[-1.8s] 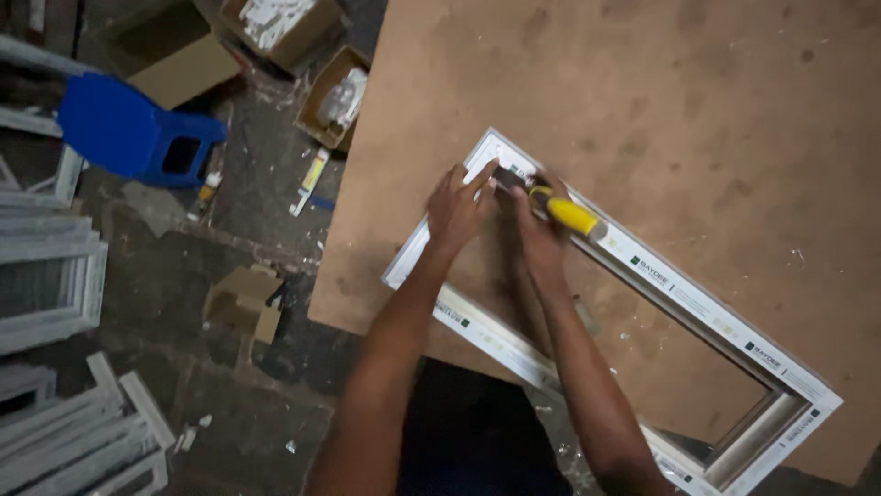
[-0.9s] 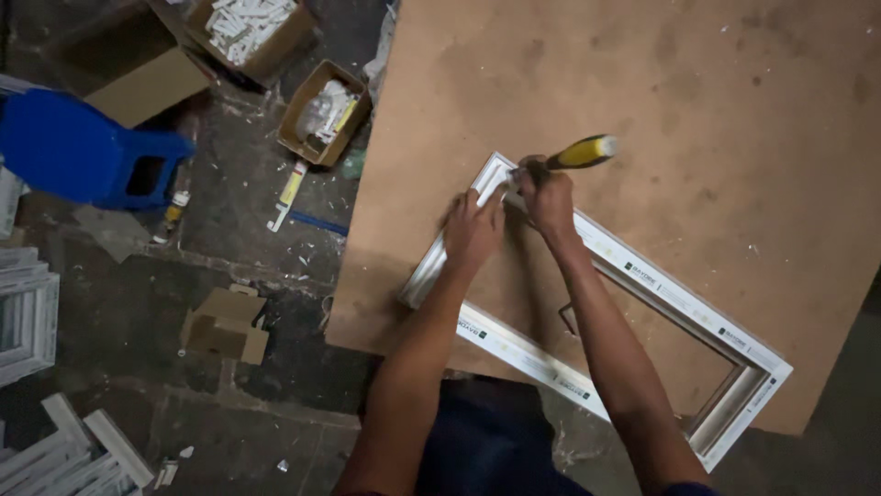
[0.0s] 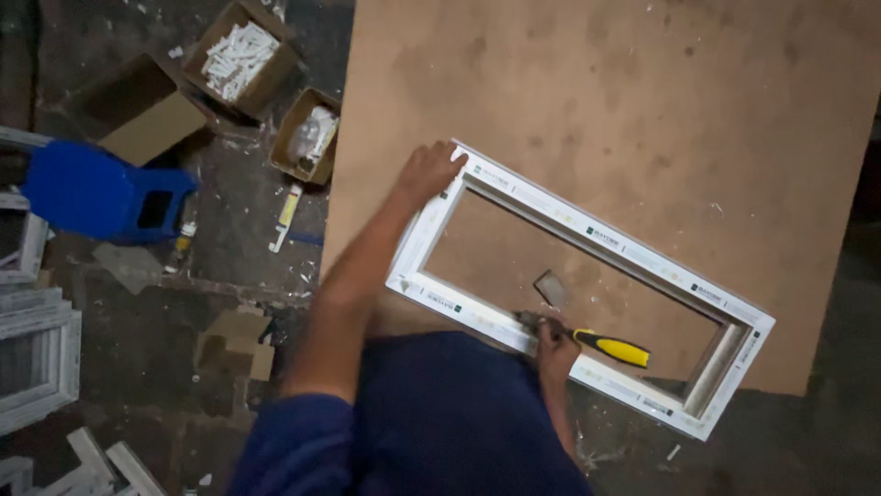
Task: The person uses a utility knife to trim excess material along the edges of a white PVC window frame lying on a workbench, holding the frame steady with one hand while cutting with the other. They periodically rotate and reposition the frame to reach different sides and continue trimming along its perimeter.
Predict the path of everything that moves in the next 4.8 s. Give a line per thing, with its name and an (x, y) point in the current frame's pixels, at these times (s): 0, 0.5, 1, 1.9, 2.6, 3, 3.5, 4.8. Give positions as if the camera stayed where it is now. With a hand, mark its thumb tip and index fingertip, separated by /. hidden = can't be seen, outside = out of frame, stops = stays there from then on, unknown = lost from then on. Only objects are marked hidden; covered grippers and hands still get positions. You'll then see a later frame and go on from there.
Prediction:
white PVC window frame: (578, 295) (581, 304) (579, 305) (558, 285) (570, 290) (581, 300) (586, 306) (588, 305)
yellow and black handled chisel knife: (585, 339) (599, 321) (589, 332) (508, 133) (537, 231) (577, 333) stops
left hand: (455, 167)/(465, 157) (459, 178)/(465, 169) (482, 169)/(475, 165) (412, 202)/(408, 204) (440, 185)/(436, 171) (462, 162)/(457, 154) (451, 156)/(447, 156) (452, 173)/(456, 154)
right hand: (544, 318)/(546, 321) (557, 300)/(559, 297) (552, 308)/(556, 307) (461, 142)/(459, 136) (491, 232)/(496, 224) (537, 310)/(538, 309) (531, 310)/(532, 313) (530, 307)/(533, 306)

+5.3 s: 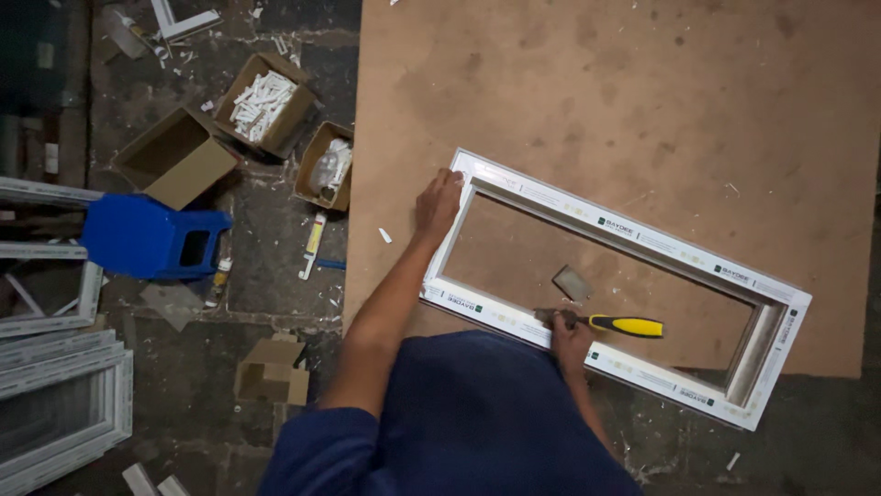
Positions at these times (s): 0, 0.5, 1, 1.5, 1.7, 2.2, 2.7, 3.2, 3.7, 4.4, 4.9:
white PVC window frame: (611, 292) (610, 296) (612, 297) (615, 296) (612, 297) (612, 300) (621, 306) (618, 304) (620, 305) (592, 291) (560, 280)
yellow and black handled chisel knife: (602, 322) (598, 323) (599, 324) (598, 322) (592, 322) (592, 319) (592, 319) (594, 321) (594, 322) (555, 301) (427, 261)
left hand: (463, 176)/(465, 165) (470, 168)/(465, 169) (471, 197)/(464, 191) (472, 176)/(469, 172) (478, 207)/(473, 194) (481, 194)/(475, 181) (465, 173)/(456, 169) (442, 174)/(438, 167) (455, 169)/(451, 168) (429, 292)/(414, 289) (416, 293)/(407, 294)
right hand: (555, 302)/(555, 311) (554, 302)/(554, 311) (555, 304)/(554, 307) (554, 303)/(551, 306) (552, 305)/(552, 307) (552, 304)/(554, 304) (548, 302)/(548, 306) (553, 304)/(554, 302) (553, 303)/(555, 300) (508, 297)/(507, 289) (411, 284)/(405, 277)

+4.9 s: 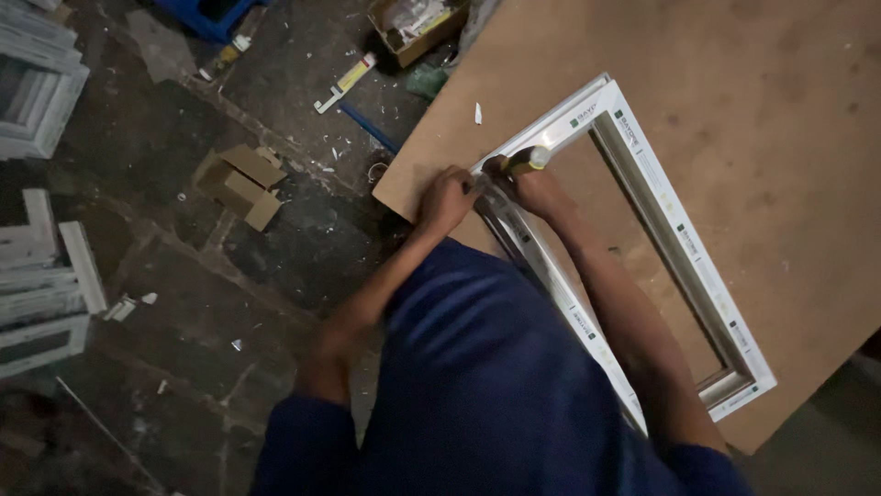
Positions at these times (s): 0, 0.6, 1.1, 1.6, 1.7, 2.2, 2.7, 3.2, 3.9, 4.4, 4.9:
white PVC window frame: (626, 255) (628, 255) (638, 275) (645, 282) (648, 283) (633, 272) (630, 270) (624, 269) (636, 271) (638, 280) (641, 278)
yellow and black handled chisel knife: (520, 163) (507, 170) (603, 263) (597, 285) (596, 284) (579, 244) (562, 197) (577, 226) (633, 328) (658, 377) (643, 442)
left hand: (479, 187)/(469, 183) (477, 180)/(477, 174) (474, 183)/(472, 184) (484, 182)/(483, 177) (490, 187)/(487, 180) (489, 199)/(474, 186) (494, 189)/(485, 184) (490, 183)/(484, 183) (504, 188)/(493, 163) (504, 208)/(496, 159) (527, 169)/(511, 150)
right hand: (490, 175)/(487, 165) (494, 180)/(486, 171) (562, 248)/(564, 243) (562, 255)/(564, 250) (560, 253)/(562, 248) (534, 225)/(535, 217) (515, 190)/(520, 183) (518, 222)/(521, 217) (599, 294)/(595, 289) (628, 391)/(631, 382) (630, 412)/(626, 410)

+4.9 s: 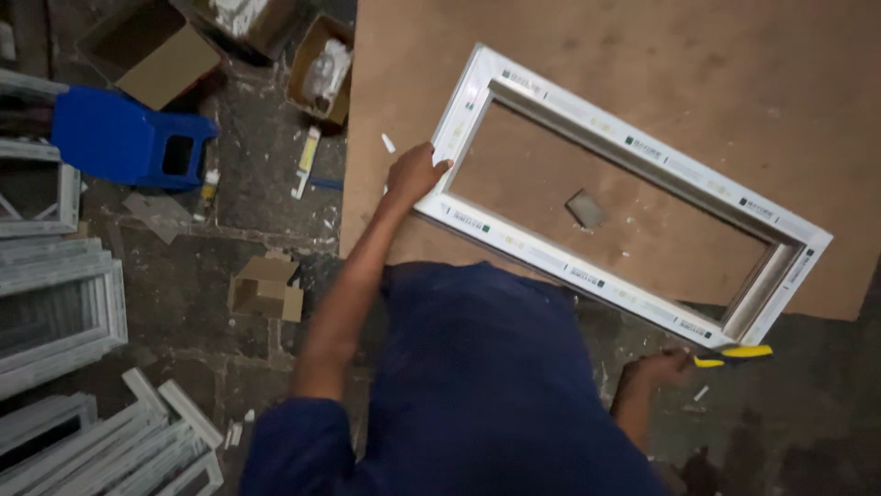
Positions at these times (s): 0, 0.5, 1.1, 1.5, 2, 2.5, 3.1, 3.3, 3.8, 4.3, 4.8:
white PVC window frame: (617, 204) (615, 216) (582, 219) (677, 141) outside (614, 171) (606, 199) (618, 207) (619, 207) (600, 199) (600, 198)
yellow and black handled chisel knife: (716, 360) (735, 316) (723, 314) outside hidden outside (490, 43) (481, 91) (560, 57) (518, 38) (486, 25)
left hand: (454, 163)/(434, 154) (506, 70)/(514, 13) (545, 109)/(551, 92) (497, 70)/(497, 32) (635, 139)/(615, 99) (490, 172)/(493, 180) (419, 137)/(402, 116) (428, 186)/(415, 173) (447, 173)/(425, 164) (459, 111)/(428, 85) (458, 114)/(428, 88)
right hand: (687, 335)/(685, 333) (728, 299)/(718, 310) (702, 298)/(690, 320) (846, 235)/(877, 264) unknown

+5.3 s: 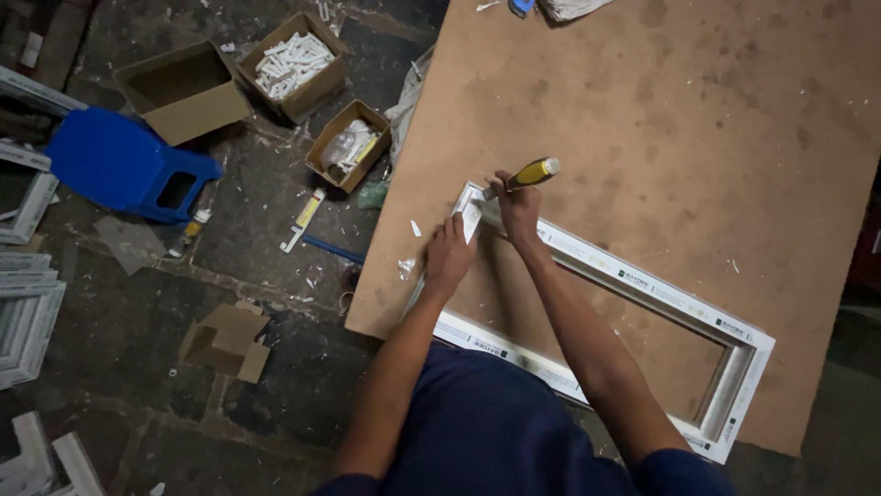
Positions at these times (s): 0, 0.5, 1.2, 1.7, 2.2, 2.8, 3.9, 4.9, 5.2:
white PVC window frame: (592, 325) (602, 335) (609, 340) (608, 338) (605, 336) stops
yellow and black handled chisel knife: (523, 179) (571, 282) (593, 363) (593, 331) (573, 322) (573, 321) (581, 325) (561, 261) (523, 183)
left hand: (477, 230)/(458, 203) (479, 210)/(472, 188) (488, 209)/(490, 192) (491, 202)/(483, 196) (449, 199)/(438, 200) (488, 225)/(490, 206) (487, 210)/(489, 203) (475, 252)/(470, 245) (460, 280)/(455, 271)
right hand: (487, 166)/(489, 161) (538, 273)/(540, 282) (570, 343)/(568, 344) (564, 311)/(563, 312) (540, 307)/(540, 305) (540, 310)/(540, 309) (550, 311)/(550, 309) (525, 250)/(526, 247) (488, 180)/(487, 178)

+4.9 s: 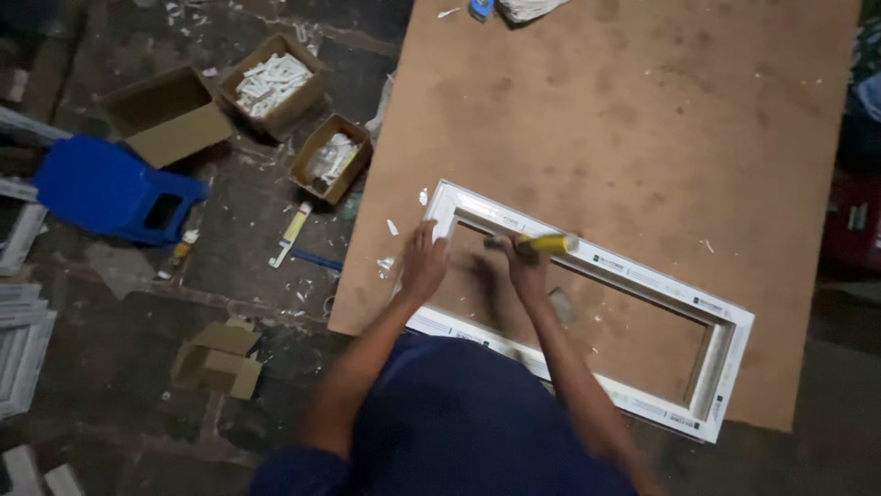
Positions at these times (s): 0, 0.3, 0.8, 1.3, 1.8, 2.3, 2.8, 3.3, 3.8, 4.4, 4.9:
yellow and black handled chisel knife: (533, 244) (489, 170) (476, 160) (475, 167) (473, 175) (492, 243) (578, 366) (570, 353) (572, 347) (577, 350) (584, 351)
left hand: (451, 243)/(446, 236) (438, 272)/(434, 264) (438, 270)/(435, 262) (438, 272)/(435, 262) (440, 270)/(437, 259) (444, 266)/(436, 257) (462, 201)/(448, 185) (461, 203)/(444, 199) (469, 201)/(445, 201) (456, 187)/(444, 193) (457, 197)/(450, 180)
right hand: (497, 236)/(499, 234) (455, 170)/(454, 169) (441, 163)/(440, 167) (438, 165)/(439, 169) (435, 165)/(442, 177) (473, 252)/(477, 249) (552, 341)/(552, 340) (544, 330)/(547, 331) (547, 324)/(546, 330) (555, 326)/(550, 335) (563, 324)/(552, 333)

